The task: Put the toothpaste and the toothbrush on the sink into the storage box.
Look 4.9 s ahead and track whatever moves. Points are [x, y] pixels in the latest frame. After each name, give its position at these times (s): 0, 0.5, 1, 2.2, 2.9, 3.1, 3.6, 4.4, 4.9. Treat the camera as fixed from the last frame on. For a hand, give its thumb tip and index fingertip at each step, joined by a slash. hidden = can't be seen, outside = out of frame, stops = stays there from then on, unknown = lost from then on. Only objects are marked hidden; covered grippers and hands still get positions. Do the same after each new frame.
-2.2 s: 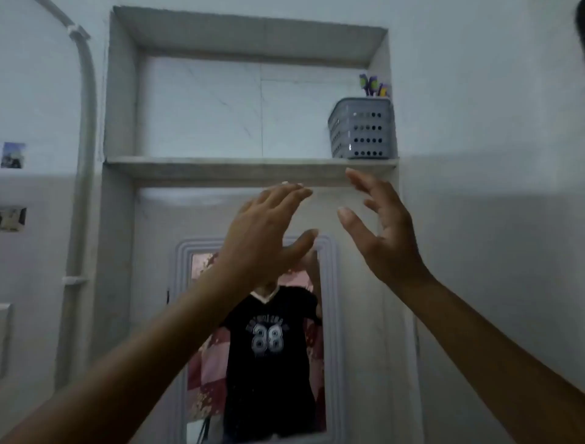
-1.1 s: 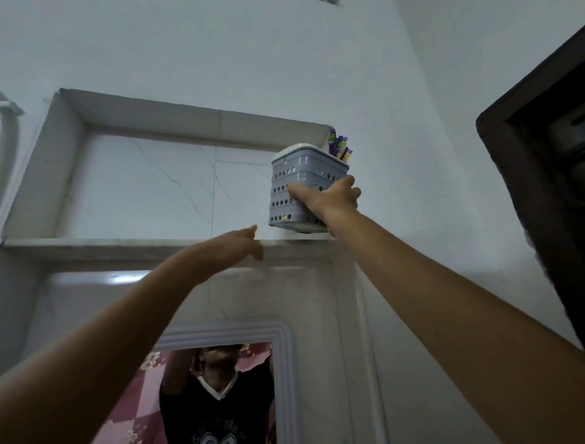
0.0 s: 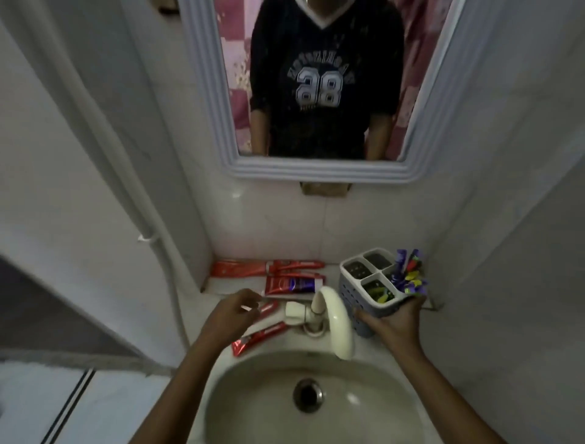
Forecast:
gray perforated storage box with toothbrushes: [375, 289] [373, 302] [380, 316] [376, 326] [376, 321] [375, 321] stops
large orange-red toothpaste tube: [240, 269] [240, 269] [259, 267] [363, 295] [361, 294] [360, 295] [361, 294] stops
red and blue Colgate toothpaste tube: [292, 285] [292, 285] [292, 285] [292, 285] [292, 285] [295, 285] [295, 275] [354, 315] [346, 311]
left hand: [258, 311]/[261, 302] [255, 307]/[256, 295] [252, 276]/[253, 260] [362, 277]/[367, 262] [273, 279]/[272, 270] [288, 291]/[291, 274] [289, 284]/[289, 262] [370, 306]/[367, 294] [298, 263]/[298, 258]
right hand: [354, 313]/[391, 286] [355, 344]/[372, 309] [363, 349]/[380, 324] [376, 362]/[376, 321] [374, 365]/[374, 325] stops

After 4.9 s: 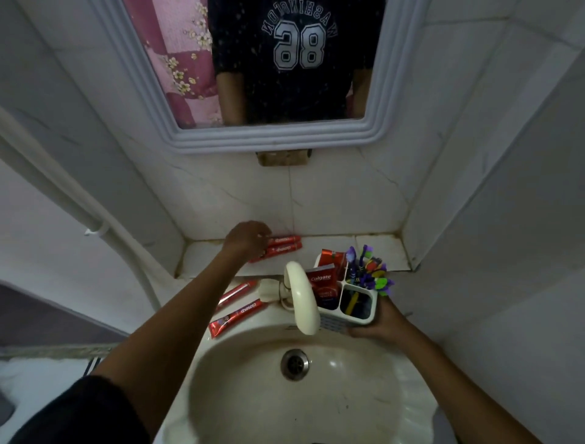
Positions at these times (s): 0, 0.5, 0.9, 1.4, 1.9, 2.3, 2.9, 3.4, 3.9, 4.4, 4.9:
small red toothpaste tube: [280, 241] [278, 253] [275, 238] [325, 247] hidden hidden hidden hidden hidden hidden hidden
small red toothpaste tube: [277, 251] [277, 251] [277, 251] [277, 251] [277, 251] [274, 258] [365, 359] [350, 335] [346, 337] [359, 348] hidden
small red Closeup toothpaste tube: [237, 317] [237, 317] [237, 317] [237, 317] [237, 317] [237, 317] [237, 317] [237, 317] [243, 314] [312, 270] [345, 291]
left hand: [268, 240]/[269, 234] [258, 252]/[265, 238] [268, 236]/[265, 231] [327, 251]/[325, 243] [273, 239]/[270, 233] [264, 260]/[257, 257] [354, 263]/[351, 254] [247, 285]/[243, 274] [239, 317]/[234, 307] [303, 266]/[304, 250] [343, 273]/[347, 254]

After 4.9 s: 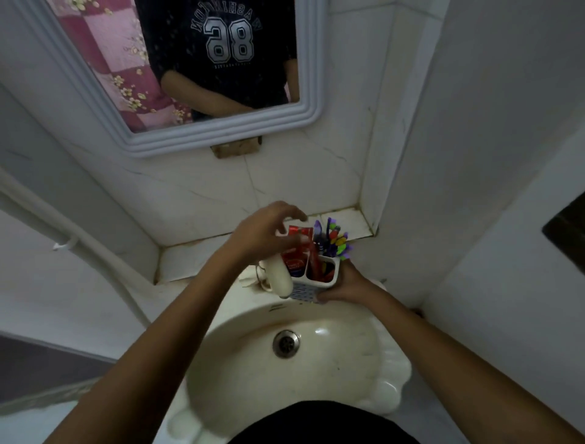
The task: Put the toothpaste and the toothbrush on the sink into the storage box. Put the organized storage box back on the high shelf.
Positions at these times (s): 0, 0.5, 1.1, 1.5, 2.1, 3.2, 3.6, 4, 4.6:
gray perforated storage box with toothbrushes: [312, 269] [313, 268] [313, 268] [313, 272] [313, 274] [323, 263] [364, 100] hidden hidden
large orange-red toothpaste tube: [300, 233] [300, 234] [300, 235] hidden hidden [314, 212] outside hidden hidden
red and blue Colgate toothpaste tube: [294, 259] [292, 255] [292, 256] [295, 269] hidden hidden [321, 15] hidden hidden
small shiny red toothpaste tube: [214, 287] [217, 290] [267, 220] [313, 258] [326, 262] [337, 248] hidden hidden hidden
left hand: [305, 237]/[307, 221] [212, 305]/[204, 298] [256, 217]/[262, 210] [304, 248]/[309, 243] [333, 251]/[331, 242] [330, 251]/[325, 231] outside unknown
right hand: [317, 301]/[315, 264] [318, 301]/[314, 266] [320, 301]/[316, 266] [315, 300]/[317, 263] [318, 302]/[319, 262] [322, 288]/[334, 237] [360, 113]/[411, 15] unknown

